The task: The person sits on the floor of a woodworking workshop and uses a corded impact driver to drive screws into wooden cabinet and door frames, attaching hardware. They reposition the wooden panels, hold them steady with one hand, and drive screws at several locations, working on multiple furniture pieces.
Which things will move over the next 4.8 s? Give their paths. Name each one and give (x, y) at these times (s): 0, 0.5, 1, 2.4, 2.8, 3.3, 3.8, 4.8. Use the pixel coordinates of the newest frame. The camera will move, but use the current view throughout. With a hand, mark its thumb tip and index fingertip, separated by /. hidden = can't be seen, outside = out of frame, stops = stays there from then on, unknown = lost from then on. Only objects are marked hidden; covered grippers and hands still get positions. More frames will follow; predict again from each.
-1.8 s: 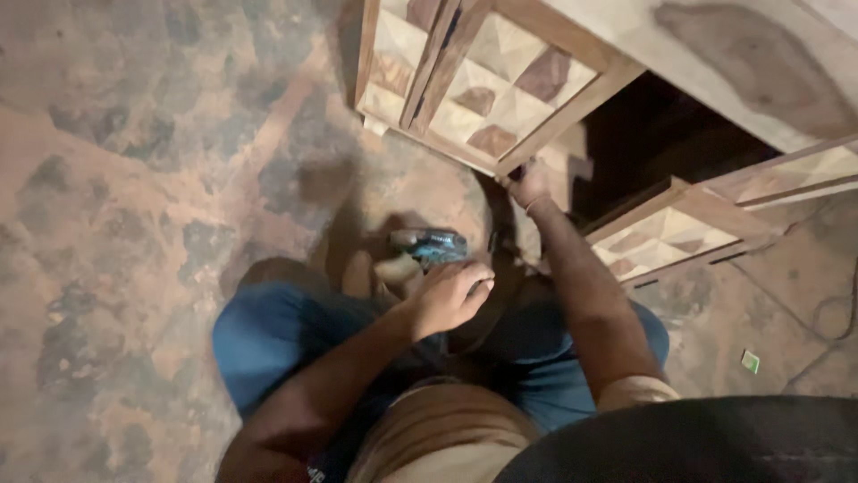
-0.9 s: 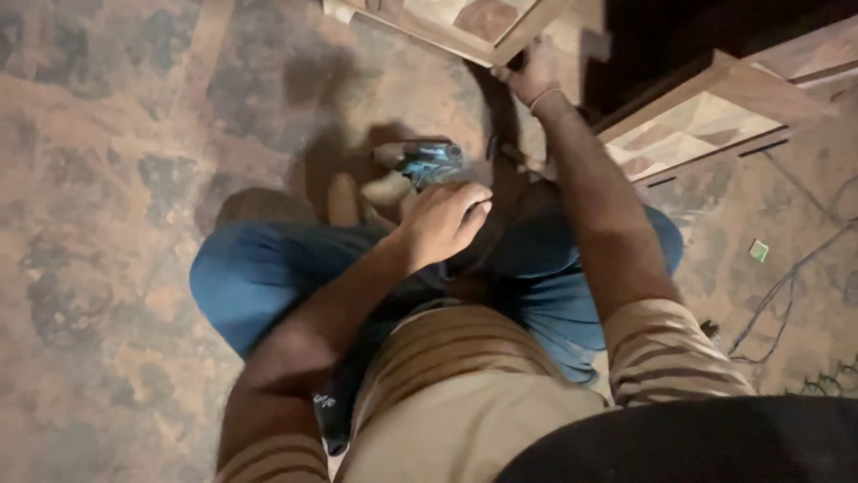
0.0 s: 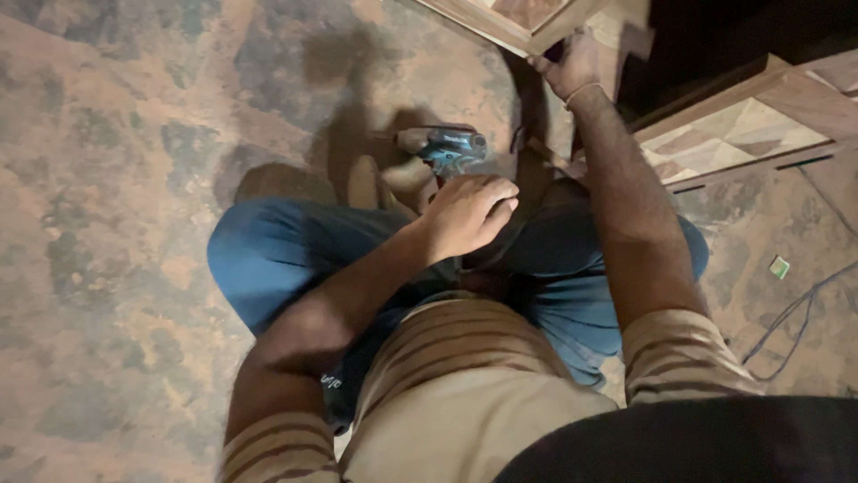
blue Makita corded impact driver: (449, 146) (449, 146) (449, 146) (449, 146) (449, 146) (449, 146) (449, 146) (501, 72)
wooden cabinet door with faceted panel: (516, 16) (518, 26) (519, 36) outside outside outside outside outside
left hand: (514, 204)/(514, 194) (514, 205)/(514, 196) (513, 207)/(512, 199) (513, 194)/(513, 184) (510, 190)/(512, 188) (462, 117)/(460, 111) (363, 20)/(358, 16) outside

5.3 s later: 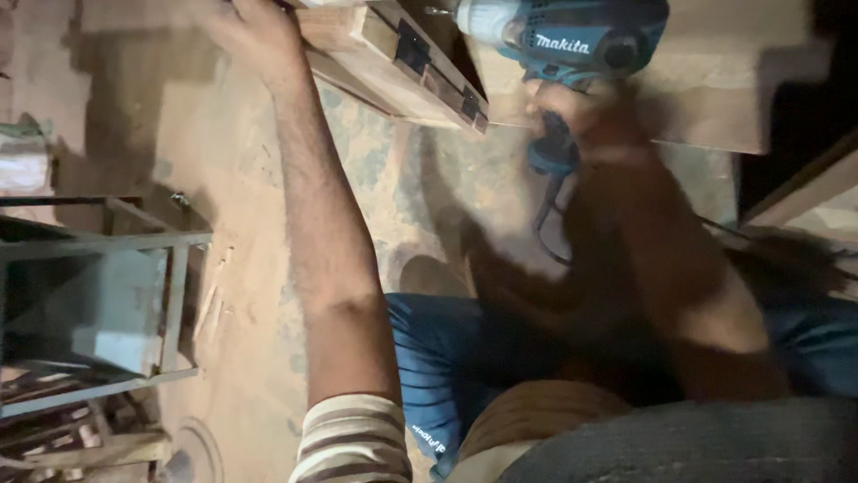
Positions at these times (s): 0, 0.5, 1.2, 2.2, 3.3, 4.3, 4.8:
blue Makita corded impact driver: (566, 54) (574, 53) (555, 52) (538, 54) (532, 63) (532, 65) (541, 65)
right hand: (530, 91)/(531, 75) (535, 93)/(527, 83) (519, 100)/(513, 91) (503, 100)/(496, 89) (498, 103)/(493, 94) (499, 105)/(497, 99) (507, 105)/(507, 102)

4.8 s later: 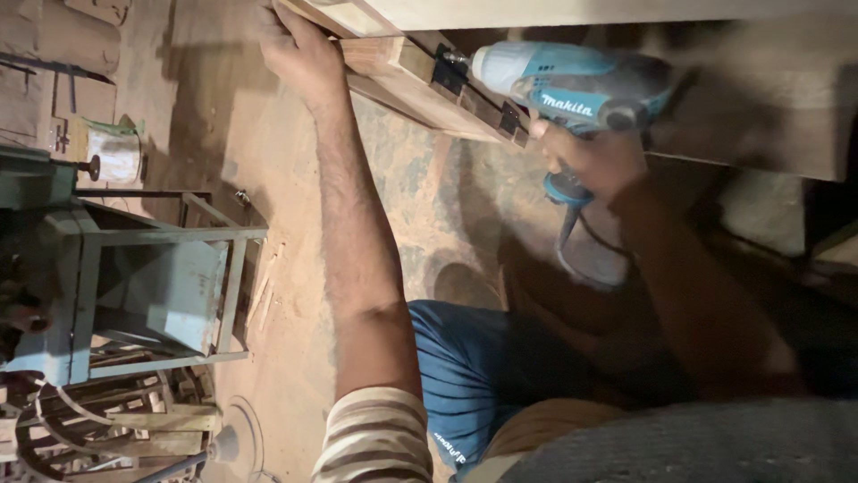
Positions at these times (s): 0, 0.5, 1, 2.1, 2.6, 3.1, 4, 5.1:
blue Makita corded impact driver: (572, 97) (574, 87) (575, 87) (578, 190) (568, 200) (565, 201) (603, 168) (572, 128)
left hand: outside/(296, 4) outside outside (442, 150)/(444, 140) (435, 155)/(438, 146) (438, 153)/(439, 144) (408, 47)/(281, 9) (363, 21)/(283, 11)
right hand: (542, 130)/(543, 126) (540, 117)/(539, 107) (538, 125)/(535, 115) (554, 224)/(556, 209) (538, 230)/(539, 217) (536, 230)/(536, 221) (565, 199)/(564, 182) (538, 158)/(540, 141)

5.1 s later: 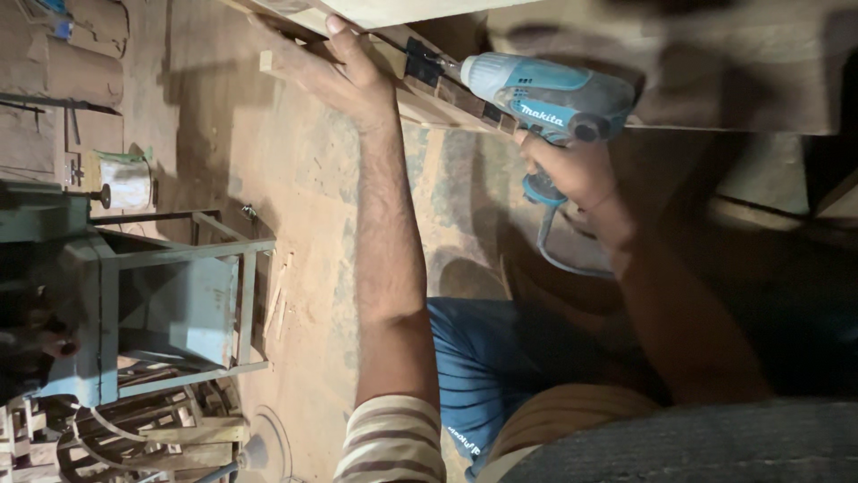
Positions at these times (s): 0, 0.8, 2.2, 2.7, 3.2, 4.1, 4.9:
blue Makita corded impact driver: (550, 107) (527, 124) (535, 94) (547, 97) (534, 89) stops
left hand: (335, 25)/(258, 23) (337, 24)/(259, 24) (339, 23)/(258, 22) (334, 23)/(252, 16) (335, 25)/(254, 17) (335, 25)/(255, 14) (389, 91)/(390, 74)
right hand: (520, 140)/(521, 124) (506, 149)/(514, 125) (510, 124)/(514, 101) (514, 129)/(516, 108) (505, 119)/(505, 112) (503, 112)/(504, 100) (509, 114)/(508, 105)

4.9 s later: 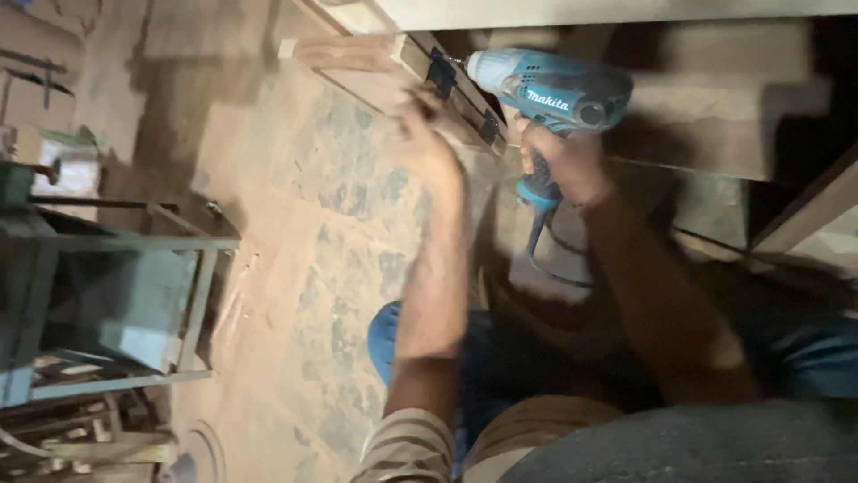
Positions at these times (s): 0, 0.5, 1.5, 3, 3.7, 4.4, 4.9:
blue Makita corded impact driver: (550, 101) (553, 104) (564, 264) (568, 274) stops
wooden cabinet door with faceted panel: (386, 85) (386, 85) (388, 95) (557, 74) (568, 67) (565, 122) (570, 138)
left hand: (407, 95)/(407, 81) (438, 47)/(451, 29) (251, 32)/(276, 34) (472, 222)/(474, 219) (469, 235)/(469, 232) (471, 237)/(472, 235) (412, 219)/(415, 213)
right hand: (520, 127)/(519, 119) (522, 129)/(520, 113) (542, 281)/(561, 276) (591, 171)/(609, 137) (590, 169)/(613, 139) (582, 170)/(602, 117) (593, 168)/(605, 139)

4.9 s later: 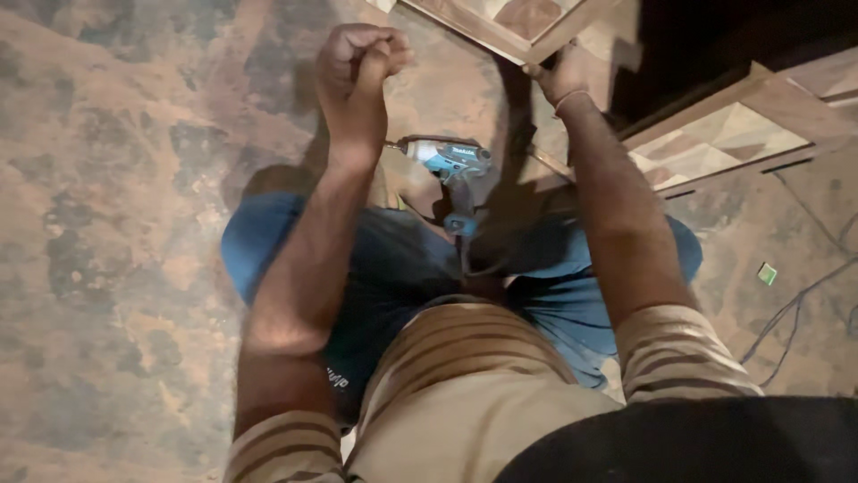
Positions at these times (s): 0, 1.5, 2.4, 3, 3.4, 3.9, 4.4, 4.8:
wooden cabinet door with faceted panel: (509, 19) outside (519, 17) outside outside outside outside outside
left hand: (380, 44)/(385, 35) (392, 47)/(399, 45) (392, 57)/(397, 59) (404, 60)/(408, 64) (411, 69)/(412, 70) (442, 98)/(448, 93) (445, 86)/(448, 84) (446, 95)/(449, 95)
right hand: (509, 61)/(525, 35) (510, 55)/(530, 32) (507, 59)/(532, 25) (511, 52)/(542, 9) (507, 55)/(539, 10) (506, 57)/(536, 17) (507, 53)/(533, 24) (506, 51)/(534, 8)

